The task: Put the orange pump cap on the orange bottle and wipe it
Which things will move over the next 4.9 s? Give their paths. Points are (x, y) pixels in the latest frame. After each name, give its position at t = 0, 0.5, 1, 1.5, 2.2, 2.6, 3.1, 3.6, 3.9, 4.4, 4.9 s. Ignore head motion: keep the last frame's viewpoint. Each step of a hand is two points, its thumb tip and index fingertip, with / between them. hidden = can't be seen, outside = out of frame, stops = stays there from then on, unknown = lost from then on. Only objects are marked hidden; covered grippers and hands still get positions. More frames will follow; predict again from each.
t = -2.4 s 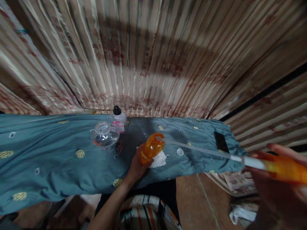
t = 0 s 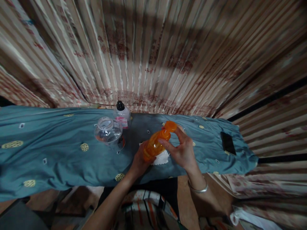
right hand: (158, 139)/(161, 129) (162, 144)/(157, 130) (161, 143)/(157, 134) (159, 142)/(157, 136) (163, 142)/(158, 131) (162, 142)/(156, 134) (165, 140)/(159, 140) (158, 142)/(158, 134) (156, 135)/(159, 134) (161, 143)/(162, 125) (155, 138)/(161, 134)

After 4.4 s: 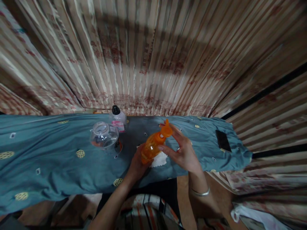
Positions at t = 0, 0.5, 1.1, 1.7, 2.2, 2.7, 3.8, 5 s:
right hand: (157, 145)/(157, 127) (151, 140)/(157, 136) (155, 141)/(156, 132) (153, 141)/(157, 132) (155, 144)/(154, 133) (155, 140)/(158, 132) (156, 144)/(153, 135) (156, 146)/(156, 128)

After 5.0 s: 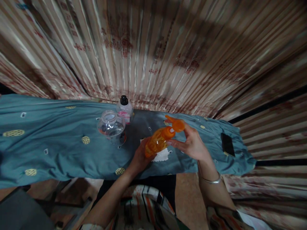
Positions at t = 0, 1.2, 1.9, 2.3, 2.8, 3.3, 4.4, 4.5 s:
orange translucent bottle: (156, 143) (156, 144) (158, 141) (163, 138) stops
left hand: (156, 153)/(152, 139) (156, 153)/(151, 139) (167, 151)/(155, 125) (174, 143)/(168, 125) (171, 141)/(170, 125) (174, 142)/(169, 122) (171, 139)/(169, 127) (171, 139)/(169, 126)
right hand: (163, 141)/(164, 123) (160, 137)/(163, 130) (162, 136)/(164, 128) (166, 139)/(163, 124) (161, 138)/(166, 120) (165, 136)/(169, 121) (165, 138)/(166, 126) (166, 136)/(166, 126)

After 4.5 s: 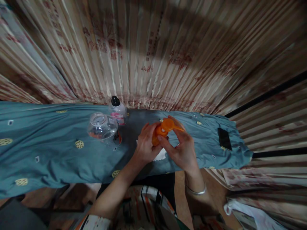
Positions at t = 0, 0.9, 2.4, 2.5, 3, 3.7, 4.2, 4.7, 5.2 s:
left hand: (165, 139)/(162, 125) (165, 140)/(161, 126) (168, 140)/(159, 122) (168, 139)/(158, 122) (166, 139)/(157, 121) (166, 139)/(159, 125) (167, 138)/(157, 121) (166, 138)/(156, 120) (166, 139)/(155, 119)
right hand: (159, 136)/(159, 125) (157, 137)/(160, 121) (155, 138)/(160, 122) (155, 139)/(158, 122) (156, 139)/(156, 122) (156, 139)/(158, 121) (155, 137)/(158, 121) (154, 138)/(160, 121) (152, 137)/(159, 122)

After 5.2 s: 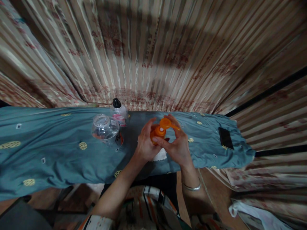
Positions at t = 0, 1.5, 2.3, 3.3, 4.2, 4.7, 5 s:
orange translucent bottle: (155, 135) (155, 135) (155, 135) (152, 140) (152, 139) (149, 138) (154, 136)
orange pump cap: (164, 125) (165, 125) (164, 125) (162, 125) (158, 122) (159, 124) (168, 127)
white tissue: (161, 155) (161, 155) (161, 155) (161, 155) (169, 149) (158, 145) (155, 142)
left hand: (166, 138)/(155, 119) (167, 138)/(156, 119) (165, 135)/(153, 119) (161, 150)/(143, 127) (158, 148)/(147, 132) (155, 145)/(149, 133) (157, 148)/(152, 135)
right hand: (153, 136)/(159, 122) (153, 138)/(159, 122) (155, 133)/(157, 125) (162, 143)/(165, 137) (175, 139)/(175, 143) (167, 145)/(162, 145) (151, 135)/(153, 131)

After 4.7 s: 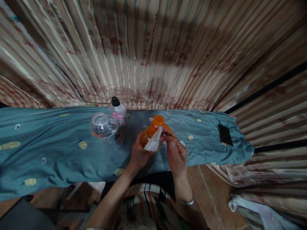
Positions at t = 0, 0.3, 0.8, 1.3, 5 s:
orange translucent bottle: (148, 136) (154, 134) (151, 140) stops
orange pump cap: (158, 122) (167, 125) (166, 126) (169, 129) (161, 123)
white tissue: (154, 140) (153, 139) (157, 137) (155, 132) (160, 159)
left hand: (154, 143)/(148, 131) (156, 146)/(151, 133) (158, 147)/(150, 133) (158, 147)/(151, 134) (158, 155)/(142, 136)
right hand: (166, 142)/(161, 142) (150, 133)/(151, 129) (149, 139)/(151, 132) (153, 129)/(151, 125) (154, 137)/(146, 142)

